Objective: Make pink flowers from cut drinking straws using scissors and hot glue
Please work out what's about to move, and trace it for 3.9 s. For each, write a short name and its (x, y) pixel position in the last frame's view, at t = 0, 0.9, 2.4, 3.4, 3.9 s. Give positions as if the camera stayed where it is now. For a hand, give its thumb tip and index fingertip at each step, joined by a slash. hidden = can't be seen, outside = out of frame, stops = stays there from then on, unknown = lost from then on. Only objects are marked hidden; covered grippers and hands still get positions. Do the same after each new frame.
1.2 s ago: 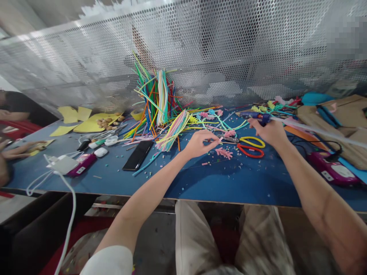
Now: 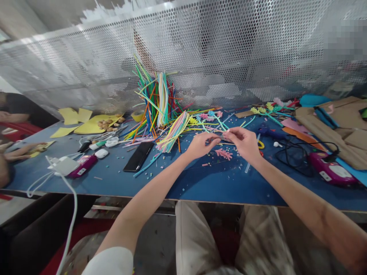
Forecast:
pink straw flower: (224, 154) (225, 147) stops
right hand: (227, 134)/(226, 134) (235, 138)/(231, 137) (228, 147)/(227, 149) (230, 144)/(229, 144) (247, 129)/(248, 130)

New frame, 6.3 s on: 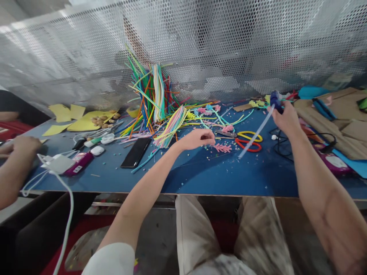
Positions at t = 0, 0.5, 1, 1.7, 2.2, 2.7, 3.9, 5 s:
blue hot glue gun: (276, 101) (257, 117) (250, 122) (250, 122) (249, 122) hidden (275, 121) (275, 121)
pink straw flower: (222, 148) (222, 148) (222, 148) (222, 148) (222, 148) (222, 148) (222, 148) (222, 140)
left hand: (215, 143)/(212, 144) (214, 131)/(212, 125) (215, 132)/(211, 127) (216, 133)/(212, 127) (216, 134)/(212, 128) (216, 132)/(213, 127) (219, 132)/(211, 129) (214, 138)/(216, 138)
right hand: (269, 109)/(275, 107) (246, 120)/(244, 130) (241, 126)/(241, 138) (241, 126)/(243, 138) (241, 127)/(244, 139) unknown

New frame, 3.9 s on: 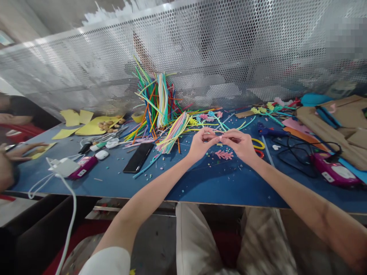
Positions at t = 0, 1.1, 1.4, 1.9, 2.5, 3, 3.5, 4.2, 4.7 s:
pink straw flower: (224, 155) (224, 147) (224, 145) (223, 140) stops
left hand: (221, 139)/(213, 136) (216, 145)/(218, 145) (214, 142)/(216, 143) (212, 140)/(213, 140) (212, 140)/(213, 140) (212, 140)/(212, 141) (211, 140)/(211, 142) (213, 142)/(214, 142) (214, 143)/(215, 143)
right hand: (221, 140)/(221, 140) (237, 134)/(238, 121) (237, 134)/(239, 124) (237, 135)/(234, 129) (236, 135)/(232, 135) (235, 138)/(235, 129) (235, 140)/(238, 132) (232, 144)/(231, 138) (230, 144)/(230, 142)

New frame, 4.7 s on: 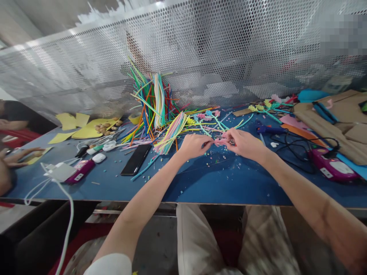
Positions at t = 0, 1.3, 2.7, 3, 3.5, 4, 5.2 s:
pink straw flower: (221, 141) (221, 135) (222, 130) (221, 130) (222, 132) (223, 133) (229, 140)
left hand: (211, 143)/(212, 143) (211, 138)/(211, 138) (212, 136)/(212, 134) (212, 137)/(212, 133) (212, 138)/(213, 133) (213, 138)/(214, 134) (215, 143)/(217, 140)
right hand: (227, 143)/(227, 141) (229, 136)/(236, 133) (228, 136)/(228, 131) (228, 135)/(227, 133) (231, 136)/(229, 134) (231, 135)/(231, 133) (246, 122)/(241, 124)

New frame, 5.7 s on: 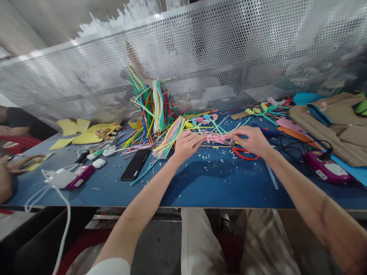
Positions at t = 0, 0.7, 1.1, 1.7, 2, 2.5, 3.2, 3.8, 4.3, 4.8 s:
pink straw flower: (217, 138) (214, 142) (216, 140) (214, 138) (214, 138) (213, 141) (218, 159) stops
long pink straw: hidden hidden hidden hidden hidden hidden hidden hidden (190, 114) (206, 133)
bundle of pastel straws: (169, 137) (169, 137) (169, 137) (169, 137) (169, 137) (169, 137) (169, 137) (172, 132) (172, 135) (175, 131)
left hand: (204, 141)/(207, 137) (205, 142)/(208, 138) (206, 141)/(208, 138) (206, 141)/(208, 138) (206, 141)/(207, 138) (208, 146)/(209, 145) (186, 134)/(186, 133) (172, 132)/(170, 132) (180, 125)/(180, 124) (191, 133)/(193, 132)
right hand: (232, 136)/(227, 136) (226, 142)/(224, 142) (225, 143)/(226, 138) (225, 143)/(221, 135) (226, 141)/(222, 135) (233, 134)/(230, 136) (227, 141)/(223, 140) (233, 136)/(231, 139) (232, 135)/(228, 130) (225, 137)/(223, 120)

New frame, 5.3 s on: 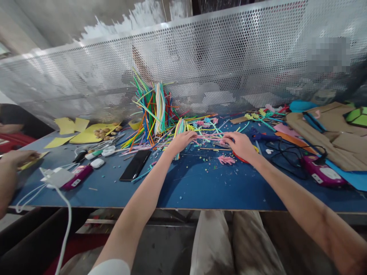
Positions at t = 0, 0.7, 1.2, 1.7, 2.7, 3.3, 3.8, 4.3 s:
red and yellow scissors: (239, 156) (239, 156) (239, 156) (239, 156) (242, 152) (255, 148) (240, 146) (231, 151)
long pink straw: (209, 137) (219, 115) (220, 134) (235, 123) (218, 127) (199, 100) (207, 102) (228, 114)
bundle of pastel straws: (178, 132) (177, 134) (173, 139) stops
left hand: (195, 139)/(198, 137) (176, 133)/(177, 128) (204, 138)/(207, 132) (198, 136)/(201, 134) (199, 132)/(200, 134) (196, 131)/(199, 134) (202, 135)/(205, 134) (208, 141)/(212, 142)
right hand: (225, 139)/(223, 141) (249, 122)/(248, 124) (236, 132)/(234, 134) (267, 116)/(264, 116) (243, 156)/(241, 149) (248, 152)/(253, 145) (233, 150)/(237, 142) (222, 154)/(226, 151)

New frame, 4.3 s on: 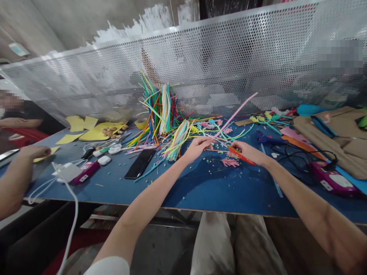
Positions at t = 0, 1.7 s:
long pink straw: (234, 115) (228, 125)

